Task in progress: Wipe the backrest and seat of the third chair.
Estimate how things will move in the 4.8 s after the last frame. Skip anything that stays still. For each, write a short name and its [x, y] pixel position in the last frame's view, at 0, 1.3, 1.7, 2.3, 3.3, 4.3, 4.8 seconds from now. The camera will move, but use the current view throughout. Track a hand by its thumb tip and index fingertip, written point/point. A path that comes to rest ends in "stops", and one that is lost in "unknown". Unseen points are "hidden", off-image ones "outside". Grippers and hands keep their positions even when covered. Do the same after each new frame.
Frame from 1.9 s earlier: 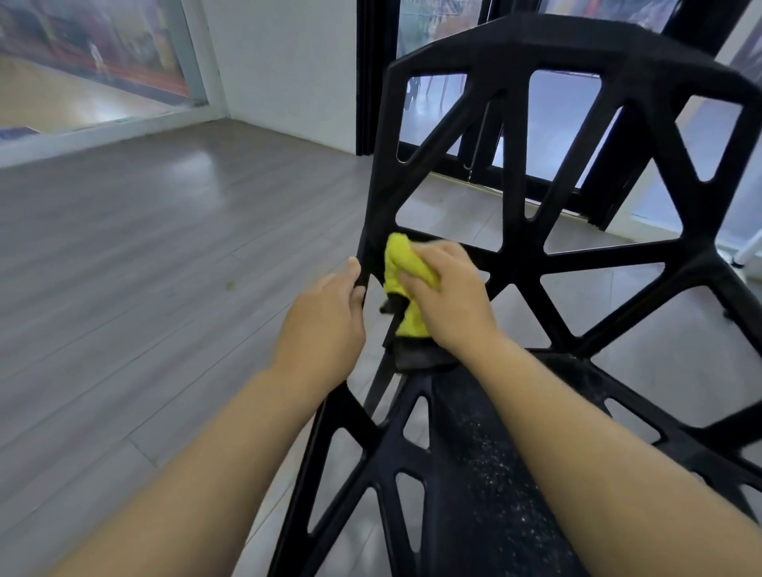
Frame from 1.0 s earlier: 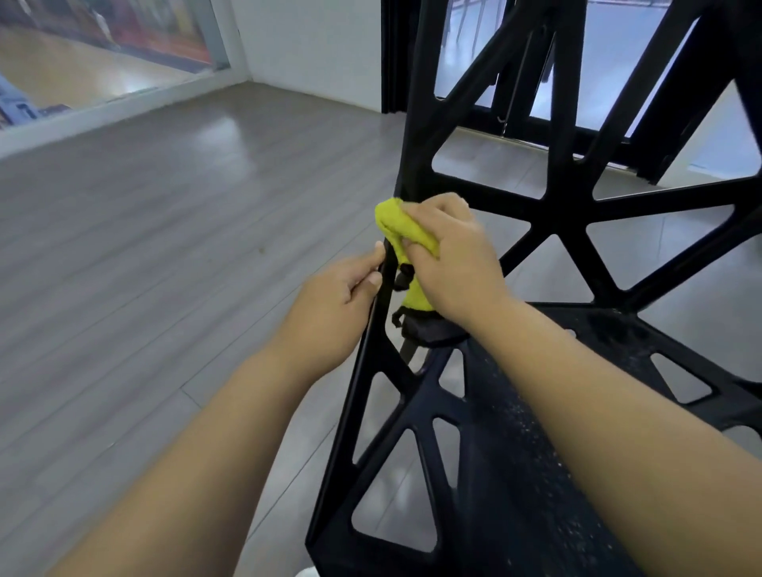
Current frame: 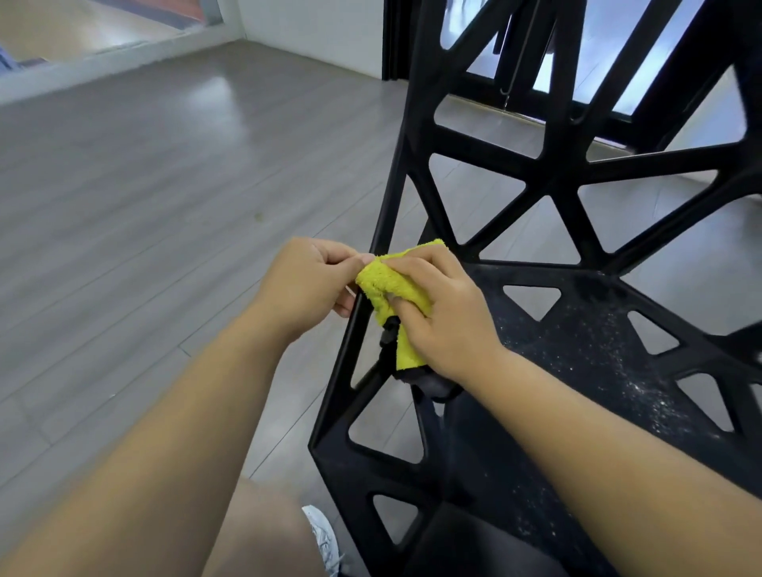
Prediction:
yellow and gray cleaning cloth: [399, 307] [436, 335] [457, 313] [491, 253] [467, 350] [460, 356] [410, 362]
left hand: [368, 252]/[379, 268] [404, 248]/[412, 255] [406, 244]/[405, 249] [424, 188]/[424, 159] [406, 246]/[406, 209] [412, 233]/[404, 255] [397, 269]/[403, 278]
right hand: [392, 286]/[382, 260] [427, 302]/[419, 284] [466, 280]/[459, 266] [497, 241]/[499, 231] [464, 323]/[465, 301] [443, 340]/[446, 306] [395, 374]/[387, 352]

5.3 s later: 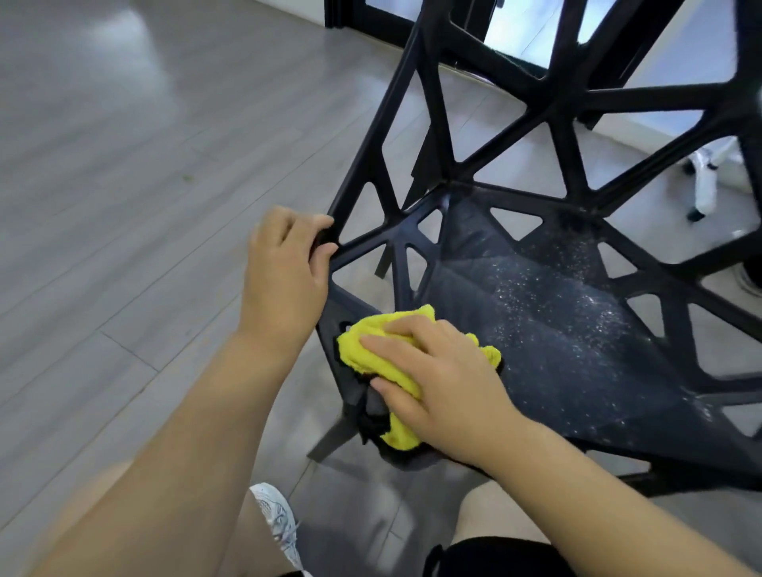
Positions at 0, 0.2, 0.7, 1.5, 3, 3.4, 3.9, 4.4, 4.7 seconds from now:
yellow and gray cleaning cloth: [393, 366] [519, 391] [462, 364] [543, 292] [475, 210] [462, 209] [469, 215] [525, 247] [587, 248]
left hand: [325, 247]/[327, 222] [378, 298]/[378, 279] [417, 296]/[406, 274] [390, 230]/[391, 192] [346, 155]/[361, 91] [354, 149]/[363, 101] [398, 155]/[387, 119] [480, 276]/[471, 237] [472, 265]/[467, 228]
right hand: [380, 376]/[368, 339] [506, 369]/[502, 339] [442, 342]/[447, 311] [529, 282]/[538, 251] [473, 209]/[473, 188] [448, 195]/[453, 178] [459, 209]/[455, 186] [518, 246]/[521, 218] [572, 248]/[578, 232]

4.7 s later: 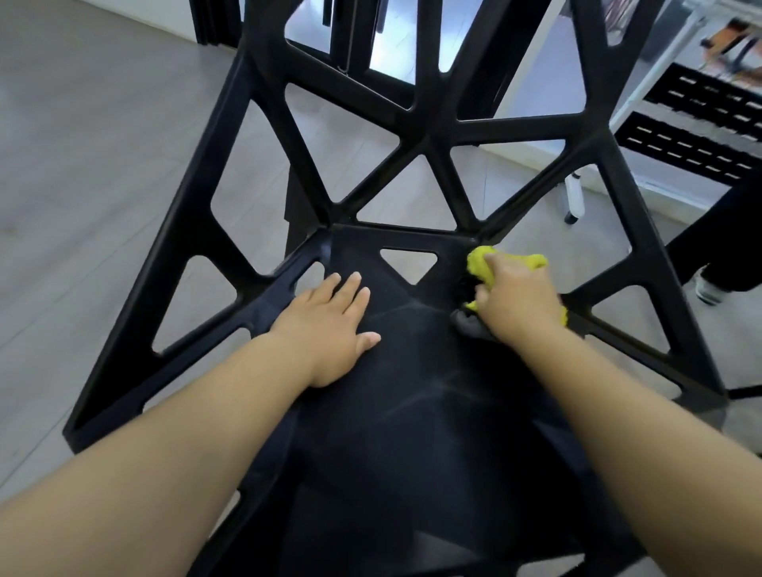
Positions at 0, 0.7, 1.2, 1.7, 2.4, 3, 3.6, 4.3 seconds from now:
yellow and gray cleaning cloth: [494, 285] [452, 416] [417, 359] [433, 296] [392, 407] [354, 482] [326, 411] [316, 468]
left hand: [376, 327]/[366, 281] [356, 360]/[341, 330] [332, 351]/[333, 323] [331, 353]/[327, 332] [294, 346]/[296, 345] [247, 446]/[242, 415] [217, 378]/[234, 375] [217, 389]/[214, 360]
right hand: [480, 288]/[482, 269] [446, 432]/[418, 388] [413, 362]/[400, 324] [425, 295]/[427, 269] [382, 410]/[361, 367] [325, 474]/[309, 420] [299, 409]/[299, 362] [300, 500]/[302, 446]

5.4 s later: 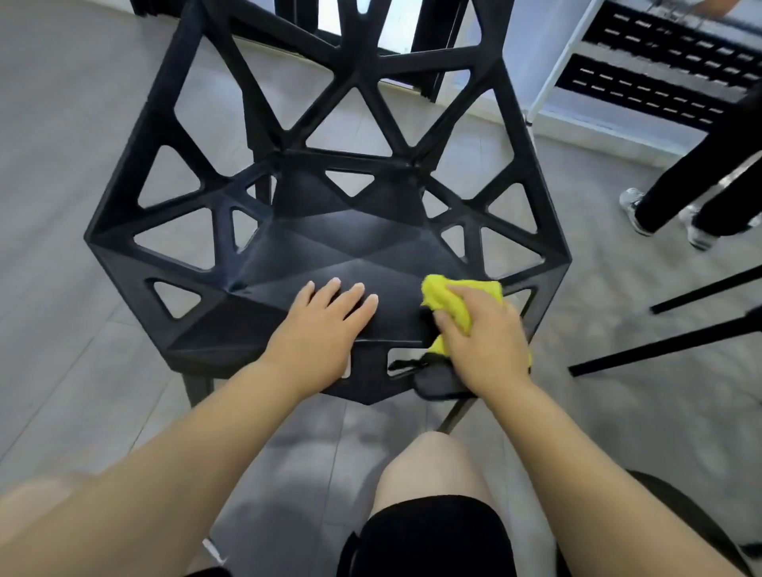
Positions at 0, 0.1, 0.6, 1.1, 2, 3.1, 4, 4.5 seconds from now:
yellow and gray cleaning cloth: [458, 321] [438, 324] [454, 290] [430, 326] [406, 278] [415, 341] [518, 286] [456, 262]
left hand: [330, 363]/[363, 303] [306, 364]/[347, 312] [308, 332]/[323, 281] [307, 403]/[333, 322] [322, 294]/[312, 268] [320, 287]/[311, 283] [349, 301]/[338, 288] [356, 269]/[344, 265]
right hand: [441, 308]/[450, 284] [417, 316]/[421, 286] [432, 288]/[442, 269] [401, 326]/[407, 300] [387, 278]/[382, 271] [401, 355]/[392, 332] [502, 291]/[499, 261] [433, 260]/[429, 251]

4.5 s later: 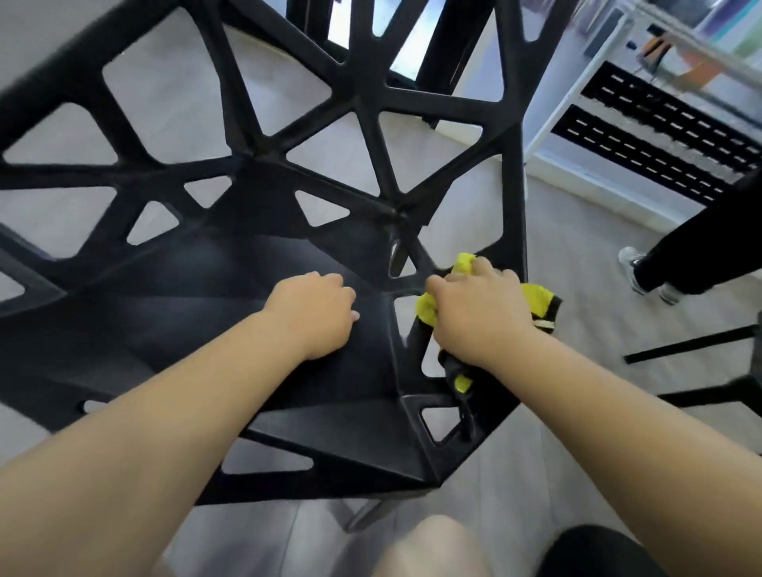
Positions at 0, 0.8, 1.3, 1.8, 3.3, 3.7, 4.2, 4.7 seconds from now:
yellow and gray cleaning cloth: [470, 312] [419, 232] [402, 222] [404, 250] [516, 326] [529, 378] [528, 247] [531, 184]
left hand: [358, 305]/[343, 297] [343, 276]/[340, 281] [339, 262]/[341, 254] [336, 254]/[340, 257] [398, 354]/[391, 313] [408, 401]/[389, 348] [434, 357]/[414, 320] [439, 351]/[410, 315]
right hand: [445, 306]/[441, 295] [402, 228]/[399, 216] [384, 219]/[386, 207] [387, 251]/[388, 235] [506, 342]/[498, 299] [523, 397]/[503, 352] [513, 246]/[512, 210] [523, 165]/[537, 142]

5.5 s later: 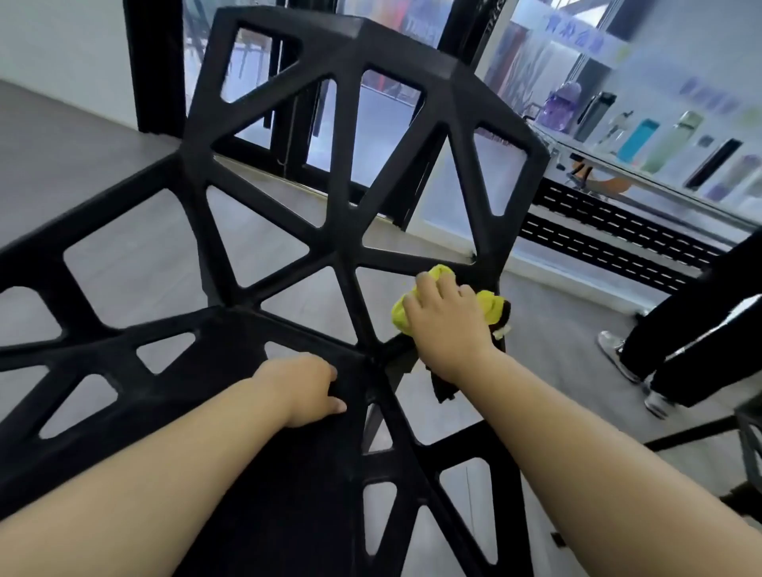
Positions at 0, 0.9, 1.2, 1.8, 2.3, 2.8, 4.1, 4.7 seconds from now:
yellow and gray cleaning cloth: [443, 315] [508, 185] [469, 270] [401, 402] [416, 379] [361, 420] outside outside
black geometric cutout chair: [300, 335] [300, 335] [300, 335] [303, 321] [305, 269] [296, 300] [399, 349] [502, 387]
left hand: [345, 401]/[337, 371] [329, 253]/[329, 207] [324, 274]/[322, 228] [265, 377]/[247, 374] [31, 327]/[25, 287] outside [23, 565]/[73, 498] outside
right hand: [426, 327]/[420, 303] [493, 200]/[510, 167] [461, 297]/[460, 262] [395, 383]/[388, 375] [402, 359]/[410, 351] [352, 386]/[371, 382] outside outside

